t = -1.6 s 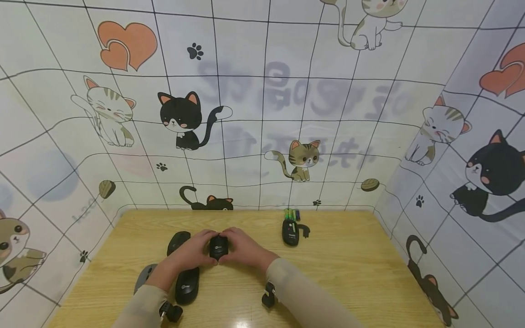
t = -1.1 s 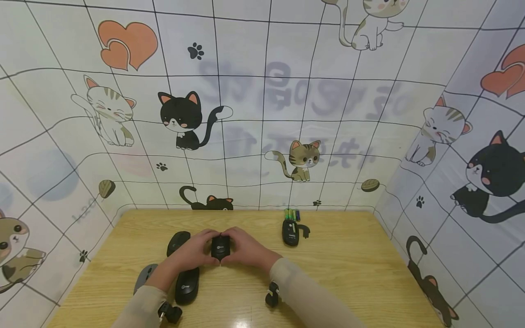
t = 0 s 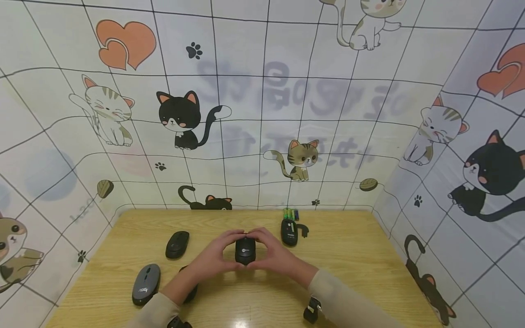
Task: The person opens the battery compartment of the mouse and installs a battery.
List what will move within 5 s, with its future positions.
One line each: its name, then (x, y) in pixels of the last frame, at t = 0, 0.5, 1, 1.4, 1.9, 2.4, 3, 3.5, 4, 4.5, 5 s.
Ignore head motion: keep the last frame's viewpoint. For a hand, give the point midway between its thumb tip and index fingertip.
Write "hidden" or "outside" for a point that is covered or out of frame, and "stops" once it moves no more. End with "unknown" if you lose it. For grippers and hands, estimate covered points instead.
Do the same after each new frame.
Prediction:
black wireless mouse: (245, 251) (257, 252) (260, 253) (261, 252) (261, 251) (261, 250) (261, 248) (262, 250) (261, 254) (262, 256) (262, 259)
left hand: (249, 251) (260, 253) (263, 254) stops
right hand: (248, 252) (261, 253) (265, 255) (266, 253) (266, 252) stops

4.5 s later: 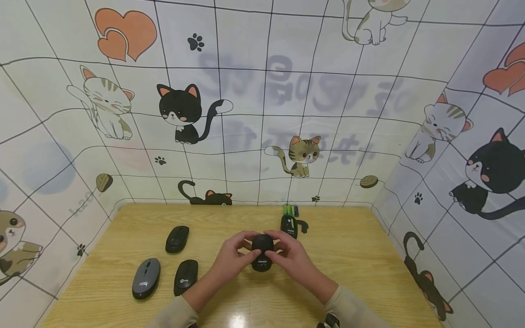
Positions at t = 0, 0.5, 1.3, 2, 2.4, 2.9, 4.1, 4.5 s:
black battery cover: (262, 241) (262, 242) (263, 244) (270, 234) (277, 230) (292, 221) (317, 220) (317, 221)
right hand: (267, 243) (267, 244) (265, 246) (271, 237) (279, 229) (296, 221) (319, 219) (320, 220)

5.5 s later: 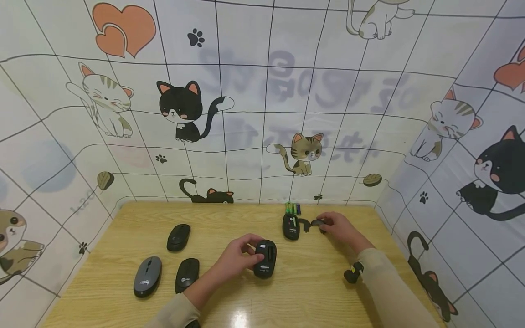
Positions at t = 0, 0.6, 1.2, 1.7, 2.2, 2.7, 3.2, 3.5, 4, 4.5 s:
right hand: (321, 223) (322, 224) (322, 219) (316, 209) (305, 206) (302, 206) (302, 207) (302, 208) (306, 207) (309, 202)

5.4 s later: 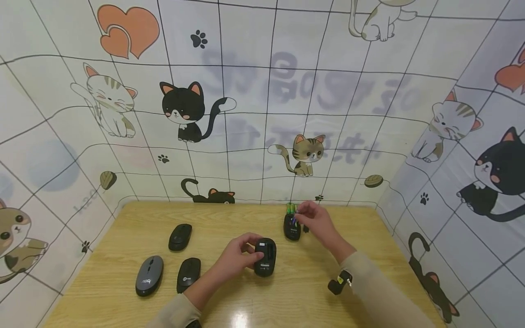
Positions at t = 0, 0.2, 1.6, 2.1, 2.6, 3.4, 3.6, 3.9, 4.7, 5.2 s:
black wireless mouse: (265, 257) (264, 257) (263, 255) (265, 254) (263, 252) (265, 250) (267, 247) (268, 245) (271, 233) (272, 227)
blue battery: (295, 219) (289, 224) (270, 249) (270, 248) (269, 244) (269, 243) (271, 241) (273, 238) (276, 227) (277, 222)
left hand: (267, 248) (267, 247) (266, 246) (267, 245) (265, 241) (265, 239) (268, 242) (270, 244) (272, 233) (275, 227)
right hand: (299, 214) (293, 221) (271, 245) (272, 243) (270, 243) (269, 250) (271, 248) (273, 245) (276, 234) (278, 228)

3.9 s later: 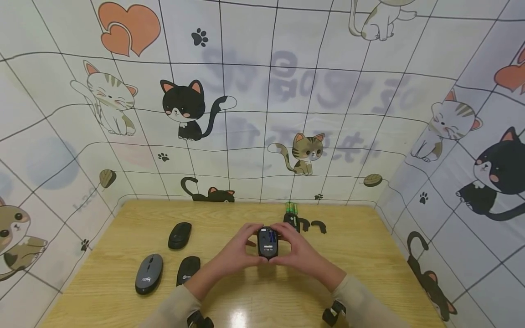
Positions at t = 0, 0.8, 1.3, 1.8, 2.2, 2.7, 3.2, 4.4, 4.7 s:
black wireless mouse: (267, 243) (271, 232) (272, 226) stops
blue battery: (272, 237) (276, 226) (277, 221) stops
left hand: (270, 242) (272, 232) (274, 226) (276, 223) (277, 223) (277, 224) (277, 226) (270, 225) (260, 231)
right hand: (272, 244) (276, 233) (277, 226) (279, 224) (279, 223) (279, 224) (280, 226) (278, 223) (274, 227)

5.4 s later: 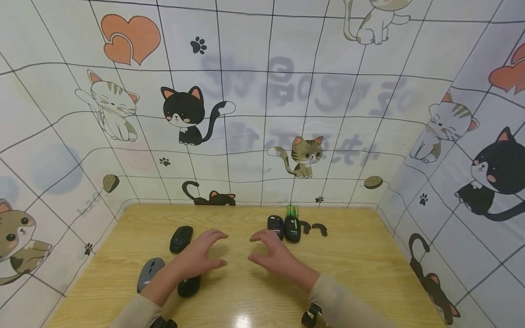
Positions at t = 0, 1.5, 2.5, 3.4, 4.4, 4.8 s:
black wireless mouse with white logo: (189, 282) (189, 277) (194, 274) (218, 265) (248, 256) (257, 254)
left hand: (230, 250) (194, 280) (199, 278) (220, 265) (250, 256) (258, 253)
right hand: (252, 250) (203, 274) (199, 277) (222, 264) (253, 256) (261, 253)

